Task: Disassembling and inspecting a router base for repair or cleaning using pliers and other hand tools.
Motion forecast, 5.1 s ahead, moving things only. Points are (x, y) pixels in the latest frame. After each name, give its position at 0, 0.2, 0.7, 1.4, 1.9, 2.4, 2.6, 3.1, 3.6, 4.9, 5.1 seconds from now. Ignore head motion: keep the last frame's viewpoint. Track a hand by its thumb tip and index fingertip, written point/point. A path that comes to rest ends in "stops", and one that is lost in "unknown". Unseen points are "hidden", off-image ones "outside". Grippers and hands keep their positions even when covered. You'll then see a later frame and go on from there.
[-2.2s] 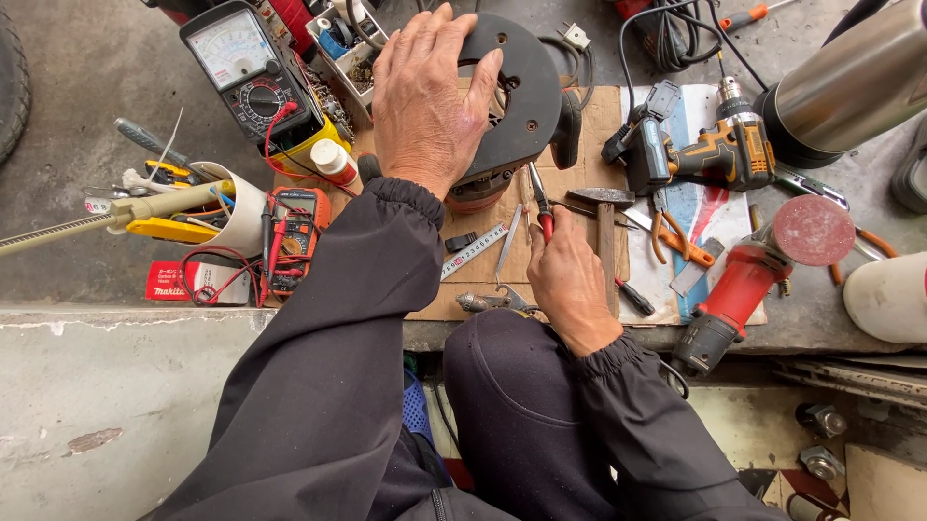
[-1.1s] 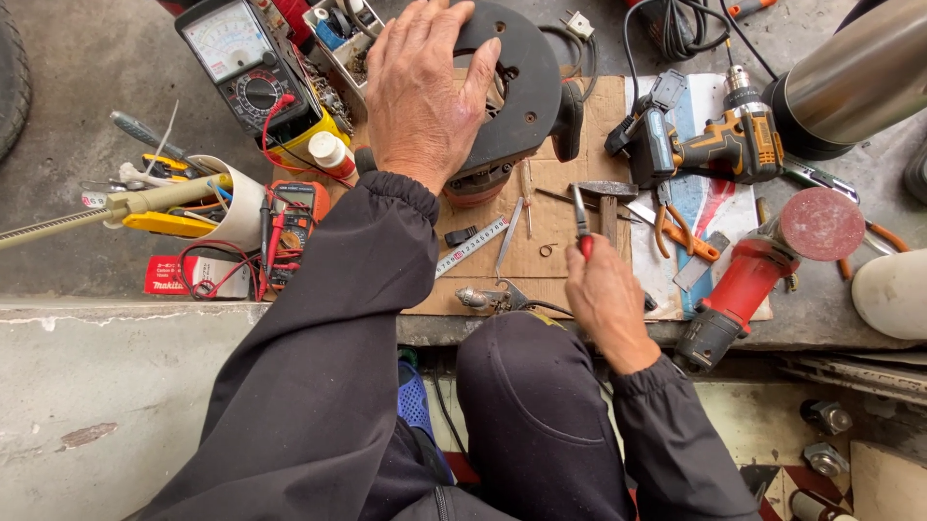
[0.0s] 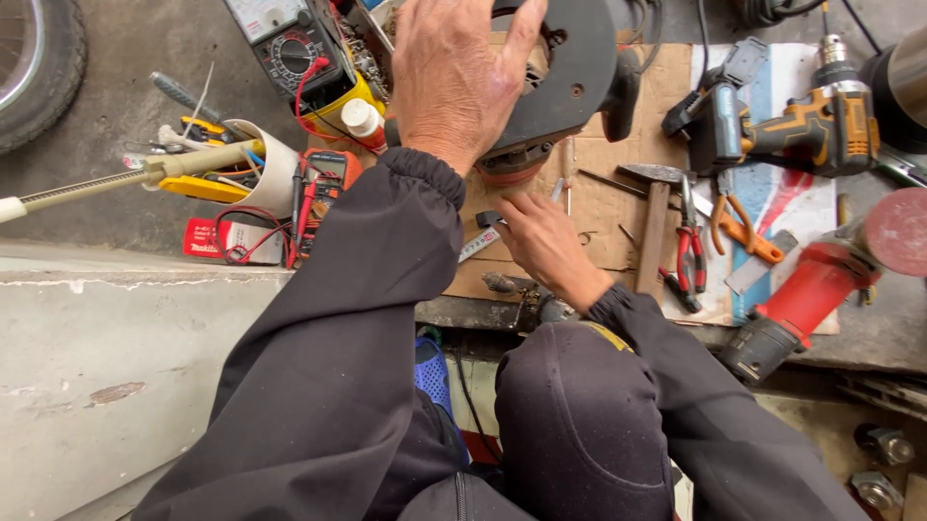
red plunge router with round black base: (529, 80) (529, 80) (529, 80) (529, 80) (529, 80) (529, 80) (529, 80) (529, 80) (529, 80) (510, 50) (512, 53)
small black plastic lock lever: (488, 219) (533, 233) (659, 275) (660, 267) (650, 315) (631, 306) (617, 299) (619, 266) (601, 243) (594, 154) (588, 166)
left hand: (536, 4)/outside (531, 10)/outside (533, 12)/outside (609, 380)/(601, 310) (667, 377)/(629, 287) (637, 335)/(622, 274) (616, 317)/(606, 270) (579, 269)/(587, 260) (522, 247)/(535, 249) outside outside
right hand: (499, 228)/(498, 200) (487, 223)/(474, 202) (679, 255)/(682, 240) (698, 249)/(676, 220) (665, 289)/(646, 264) (645, 283)/(635, 276) (638, 282)/(626, 275) (616, 274)/(612, 249) (596, 246)/(593, 234) (624, 138)/(612, 149) (616, 150)/(610, 167)

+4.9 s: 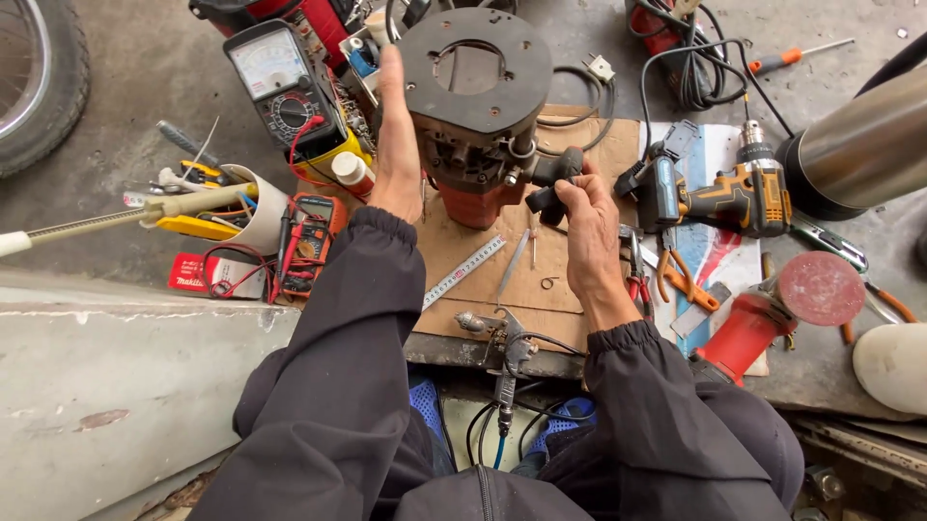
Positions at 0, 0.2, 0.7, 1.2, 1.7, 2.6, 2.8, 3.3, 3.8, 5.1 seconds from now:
red plunge router with round black base: (477, 116) (477, 119) (472, 126) (459, 138) (465, 127) (462, 134) (463, 133) (449, 142) stops
small black plastic lock lever: (543, 200) (539, 208) (538, 225) (495, 218) (497, 202) (468, 215) (442, 218) (438, 225) (444, 228) (449, 236)
left hand: (386, 72)/(395, 51) (396, 61)/(410, 61) (386, 86)/(408, 75) (351, 119)/(395, 103) (461, 206)/(471, 209) (455, 207)/(458, 211) (432, 205)/(437, 210) (427, 214)/(428, 213) (431, 217)/(430, 219) (435, 222)/(438, 228)
right hand: (567, 188)/(558, 196) (560, 197)/(556, 210) (556, 222)/(557, 214) (509, 229)/(517, 231) (504, 213)/(516, 216) (494, 227)/(526, 199) (459, 239)/(503, 222) (454, 246)/(498, 226) (450, 253)/(492, 233) (443, 267)/(491, 245)

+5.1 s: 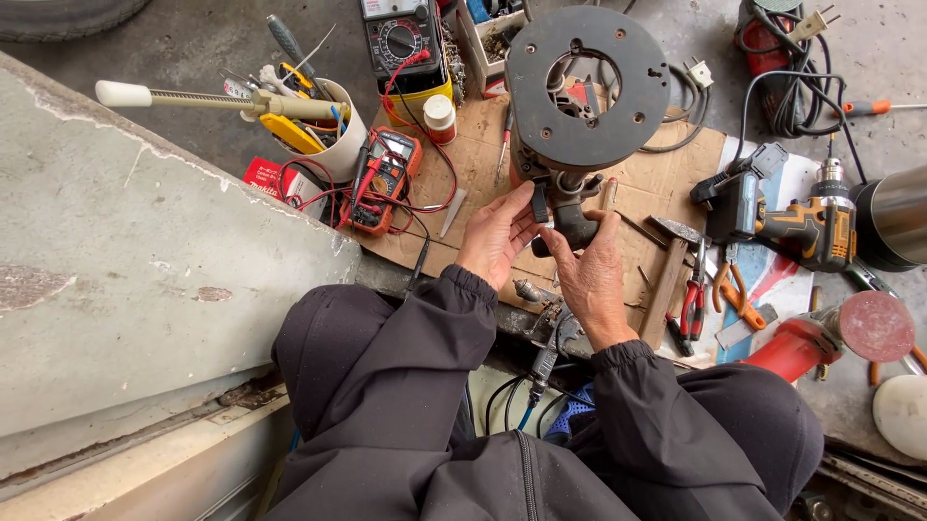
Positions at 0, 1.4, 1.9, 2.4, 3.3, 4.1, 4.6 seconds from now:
left hand: (534, 185)/(528, 193) (540, 196)/(533, 199) (538, 195)/(529, 199) (523, 187)/(520, 196) (546, 214)/(531, 189) (524, 208)/(523, 195) (526, 211)/(520, 195)

